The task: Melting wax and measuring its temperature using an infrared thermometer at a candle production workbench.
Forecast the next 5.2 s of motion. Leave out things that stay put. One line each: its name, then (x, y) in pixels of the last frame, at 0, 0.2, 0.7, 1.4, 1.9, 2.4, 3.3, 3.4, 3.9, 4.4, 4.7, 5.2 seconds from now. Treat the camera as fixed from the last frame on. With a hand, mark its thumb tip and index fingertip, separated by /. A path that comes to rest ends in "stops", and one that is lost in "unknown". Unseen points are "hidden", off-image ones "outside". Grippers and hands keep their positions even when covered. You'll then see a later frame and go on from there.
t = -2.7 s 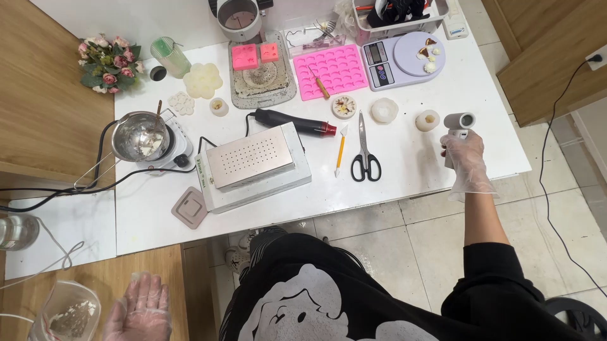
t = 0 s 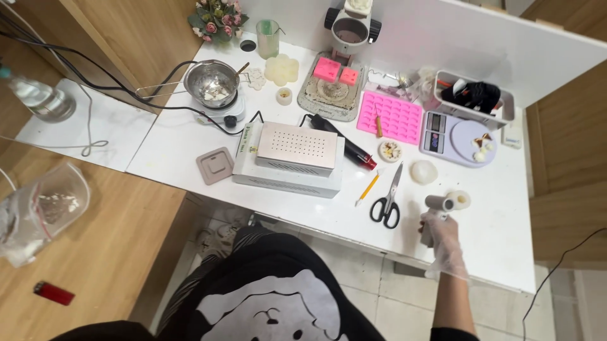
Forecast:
gray handheld infrared thermometer: (435, 213) (425, 212) (436, 218) (422, 204) (434, 225) (471, 226) (478, 226) (483, 228) (468, 223) (461, 216) stops
left hand: (384, 223)/(369, 231) (327, 138)/(317, 151) (240, 31)/(237, 46) (310, 218)/(317, 237) (302, 177)/(315, 185) (337, 172)/(348, 179) (299, 189)/(286, 204) (250, 193)/(244, 199) (174, 271)/(152, 261) (174, 261)/(151, 253) (178, 262)/(155, 253) (174, 268)/(147, 254)
right hand: (425, 216)/(426, 217) (421, 214)/(420, 215) (426, 220)/(426, 222) (410, 222)/(408, 214) (422, 229)/(426, 228) (454, 227)/(462, 225) (460, 225)/(470, 222) (465, 228)/(474, 225) (452, 219)/(462, 218) (442, 218)/(453, 212) stops

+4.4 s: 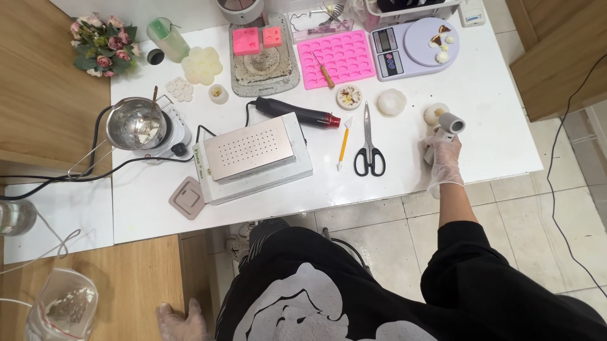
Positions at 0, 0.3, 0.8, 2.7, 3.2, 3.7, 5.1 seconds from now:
gray handheld infrared thermometer: (446, 131) (448, 130) (445, 131) hidden hidden (422, 175) (445, 139)
left hand: (192, 301)/(167, 305) (195, 302)/(169, 305) (194, 307)/(164, 308) (189, 318)/(155, 320) (187, 323)/(152, 322) (185, 323)/(150, 322) (194, 319)/(163, 318)

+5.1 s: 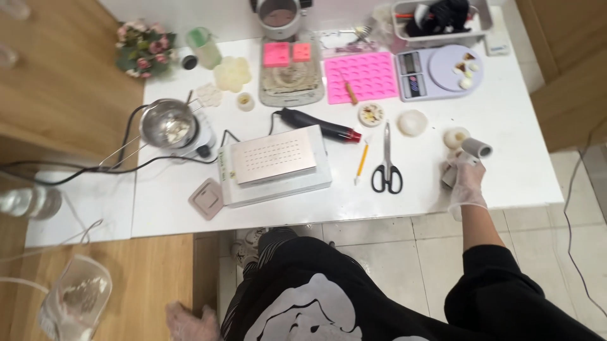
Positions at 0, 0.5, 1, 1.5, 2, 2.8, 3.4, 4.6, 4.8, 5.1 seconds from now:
gray handheld infrared thermometer: (469, 155) (472, 145) (487, 144) (328, 91) (259, 86) (257, 87) stops
right hand: (449, 160)/(458, 151) (456, 156)/(460, 149) (468, 153)/(471, 148) (320, 112)/(318, 103) (256, 104)/(257, 105) stops

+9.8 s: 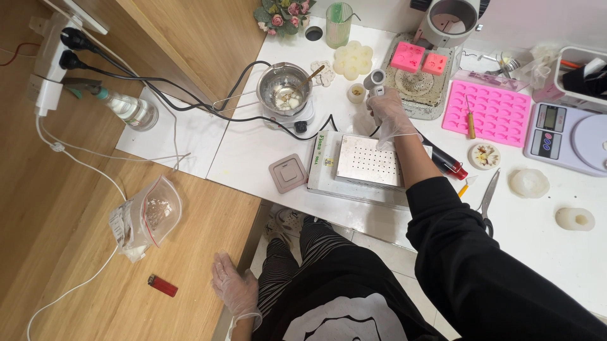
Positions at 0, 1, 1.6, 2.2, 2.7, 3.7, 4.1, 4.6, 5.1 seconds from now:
gray handheld infrared thermometer: (376, 84) (375, 84) (439, 84) (589, 259) (585, 245) (603, 237) (606, 235) stops
right hand: (369, 102)/(371, 98) (369, 103)/(371, 99) (426, 106)/(427, 89) (563, 254)/(579, 246) (560, 241)/(571, 234) (582, 248)/(582, 249) stops

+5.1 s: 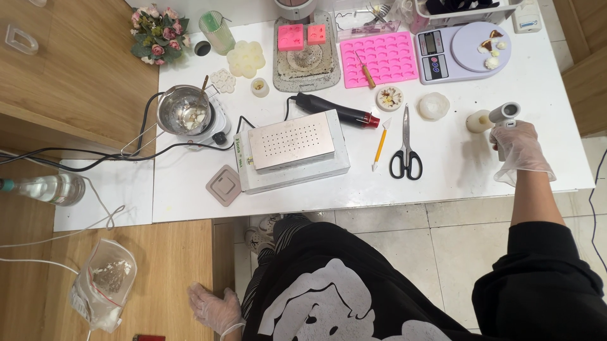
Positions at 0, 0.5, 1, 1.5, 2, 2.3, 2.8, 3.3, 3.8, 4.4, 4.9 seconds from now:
gray handheld infrared thermometer: (505, 118) (506, 118) (505, 119) (505, 119) (506, 119) (506, 120) (506, 120) (497, 125) (500, 131) (493, 128) (319, 91)
right hand: (493, 137)/(496, 139) (494, 138)/(496, 140) (493, 138)/(495, 139) (492, 138)/(495, 139) (494, 137)/(496, 139) (494, 138)/(495, 140) (494, 137)/(495, 139) (483, 143)/(484, 141) (482, 142)/(490, 128) (477, 141)/(482, 129) (309, 106)/(309, 98)

